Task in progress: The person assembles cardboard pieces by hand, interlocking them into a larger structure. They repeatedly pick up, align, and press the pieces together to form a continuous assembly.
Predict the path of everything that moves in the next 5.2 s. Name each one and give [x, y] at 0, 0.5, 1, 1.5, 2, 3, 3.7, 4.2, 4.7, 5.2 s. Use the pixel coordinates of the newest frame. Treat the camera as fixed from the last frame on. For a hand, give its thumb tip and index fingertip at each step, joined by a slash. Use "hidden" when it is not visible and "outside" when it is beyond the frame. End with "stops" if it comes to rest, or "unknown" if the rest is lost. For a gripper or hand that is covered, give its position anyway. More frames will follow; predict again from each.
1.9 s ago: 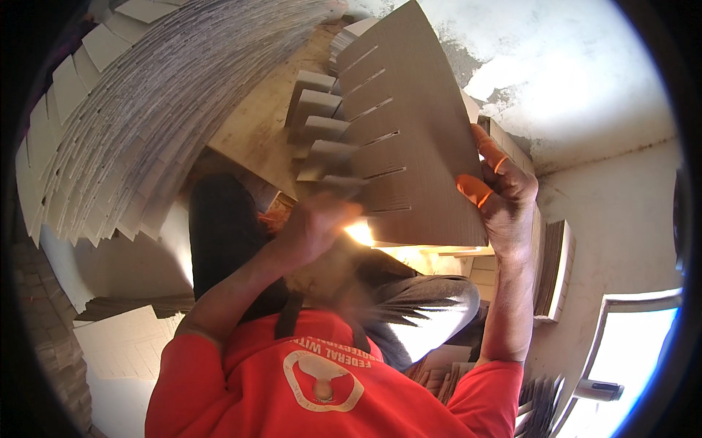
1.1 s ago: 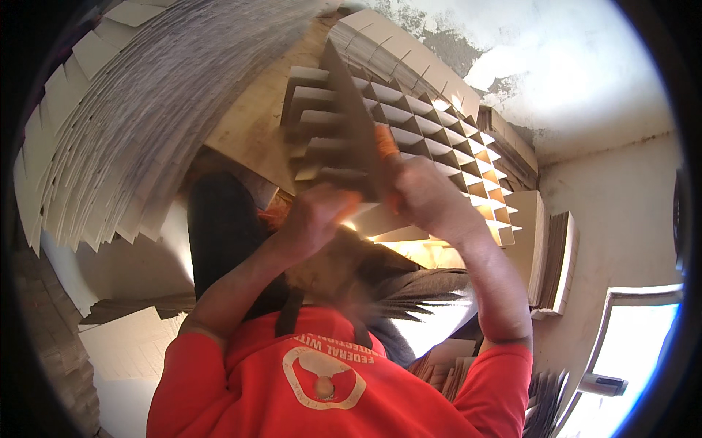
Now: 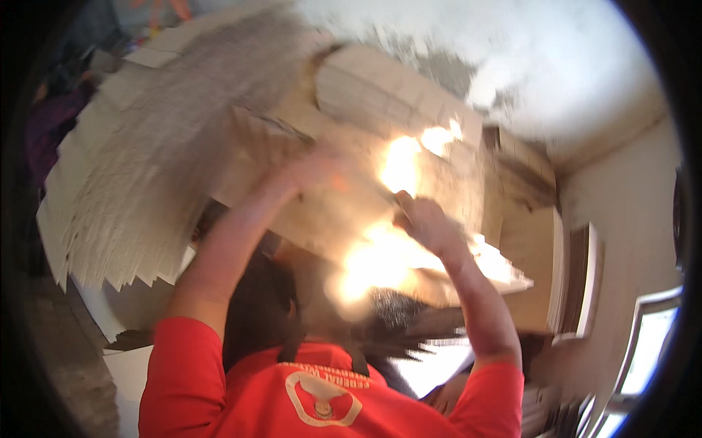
cardboard divider grid: [367, 203] [264, 56] [138, 64] [127, 67] hidden hidden hidden hidden hidden hidden
short slotted cardboard sheet: [532, 263] [532, 263] [532, 263] [532, 263] [559, 263] [540, 175] [513, 169] [525, 166] [527, 163] [524, 168]
long slotted cardboard strip: [400, 85] [400, 85] [400, 85] [400, 85] [400, 85] [404, 99] [402, 102] [381, 120] [379, 127] [367, 165]
left hand: [346, 186]/[359, 169] [238, 99]/[250, 59] [98, 146]/[96, 115] [94, 151]/[98, 114] [95, 140]/[94, 112] [433, 127]/[436, 116] [444, 121]/[448, 121] [436, 136]/[441, 134] [437, 146]/[438, 142] [441, 182]/[450, 173]
right hand: [399, 224]/[402, 205] [505, 244]/[520, 222] [529, 287]/[542, 276] [538, 296]/[553, 284] [572, 283]/[580, 278] [521, 216]/[521, 222] [515, 211]/[516, 217] [517, 207]/[518, 209] [517, 204]/[517, 209] [513, 206]/[513, 210]

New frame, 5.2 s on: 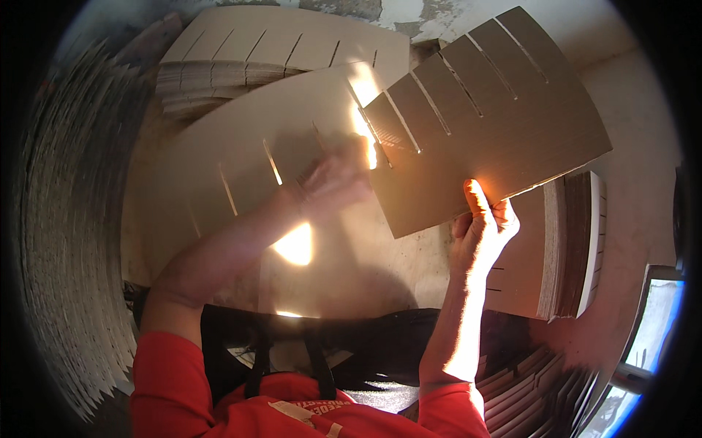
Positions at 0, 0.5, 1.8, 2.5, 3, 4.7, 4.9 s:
short slotted cardboard sheet: [483, 126] [478, 128] [479, 117] [458, 123] [470, 119] [468, 116] [464, 116]
long slotted cardboard strip: [258, 153] [256, 158] [268, 192] [292, 219] [291, 216] hidden hidden
long slotted cardboard strip: [285, 38] [285, 38] [285, 38] [286, 44] [284, 45] [290, 191] [289, 190]
left hand: [344, 162]/[354, 145] [339, 168]/[350, 151] [351, 216]/[358, 195] [328, 82]/[333, 76] [335, 68]/[342, 60] [358, 105]/[345, 74] [334, 77]/[333, 56]
right hand: [472, 182]/[471, 187] [471, 183]/[469, 186] [451, 185]/[452, 184] [435, 184]/[434, 189] [448, 184]/[446, 188] [432, 184]/[430, 195] [430, 184]/[427, 192]

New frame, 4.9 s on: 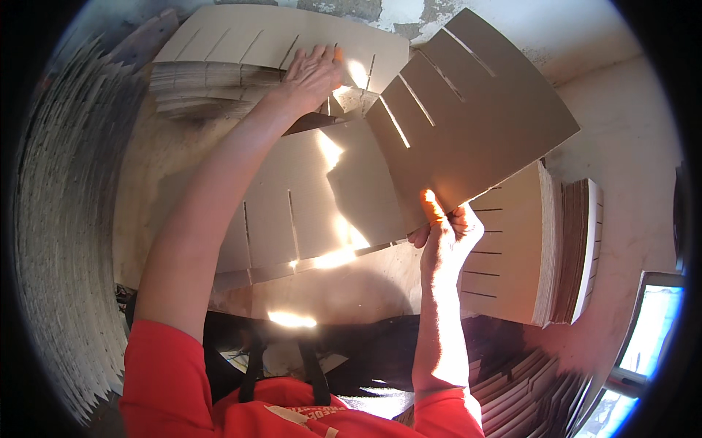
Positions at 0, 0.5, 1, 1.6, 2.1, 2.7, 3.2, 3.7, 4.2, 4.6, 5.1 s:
short slotted cardboard sheet: [466, 123] [467, 124] [472, 122] [470, 133] [466, 134] [461, 133] [461, 135] [459, 134] [462, 138] [467, 146] [470, 145]
long slotted cardboard strip: [287, 199] [287, 200] [288, 201] [276, 253] hidden hidden hidden hidden hidden hidden hidden
long slotted cardboard strip: [281, 39] [279, 48] [265, 72] [279, 130] [294, 196] [294, 194] [300, 192] [298, 194] [294, 218] hidden hidden
long slotted cardboard strip: hidden hidden hidden [280, 38] [280, 38] [279, 44] [283, 43] [268, 66] [283, 98] [307, 183] [314, 186]
long slotted cardboard strip: hidden hidden hidden hidden hidden hidden hidden hidden [279, 21] [279, 21] [285, 43]
left hand: [333, 78]/[333, 56] [335, 73]/[340, 65] [327, 92]/[337, 83] [356, 178]/[364, 168] [348, 87]/[335, 60] [324, 79]/[326, 76] [346, 68]/[358, 56] [333, 79]/[340, 70] [361, 142]/[363, 134] [397, 263]/[387, 236] [327, 72]/[331, 65]
right hand: [430, 191]/[427, 199] [429, 191]/[427, 193] [431, 192]/[427, 195] [449, 194]/[452, 199] [446, 197]/[445, 203] [437, 198]/[439, 202] [436, 200]/[438, 199] [434, 199]/[436, 201] [448, 195]/[451, 201] [457, 206]/[458, 209] [459, 204]/[462, 202]

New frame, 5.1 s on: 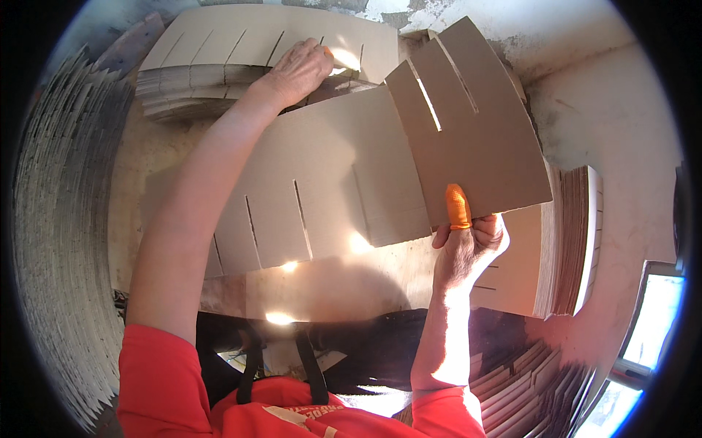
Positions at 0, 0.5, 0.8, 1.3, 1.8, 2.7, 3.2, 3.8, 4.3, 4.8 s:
short slotted cardboard sheet: [463, 134] [463, 132] [456, 130] [469, 136] [476, 135] [479, 136] [468, 131] [455, 131] [491, 153] [540, 175]
long slotted cardboard strip: [291, 184] [294, 187] [289, 191] [296, 204] hidden hidden hidden hidden hidden hidden
long slotted cardboard strip: [269, 38] [269, 35] [270, 35] [283, 66] [284, 146] [312, 174] [298, 188] [291, 234] hidden hidden
long slotted cardboard strip: hidden hidden hidden hidden [264, 25] [268, 39] [269, 22] [271, 22] [294, 259] [320, 345]
left hand: [314, 65]/[318, 58] [325, 53]/[346, 37] [335, 47]/[351, 34] [370, 100]/[387, 90] [377, 190]/[371, 191] [327, 66]/[323, 60] [320, 20]/[350, 2] [332, 28]/[347, 23] [384, 216]/[420, 186] [266, 331]/[255, 263]
right hand: [453, 196]/[457, 194] [454, 196]/[452, 202] [448, 195]/[443, 202] [442, 194]/[448, 187] [461, 197]/[470, 189] [472, 205]/[473, 201] [463, 199]/[460, 204] [438, 209]/[449, 195] [437, 229]/[497, 189] [499, 233]/[556, 172]

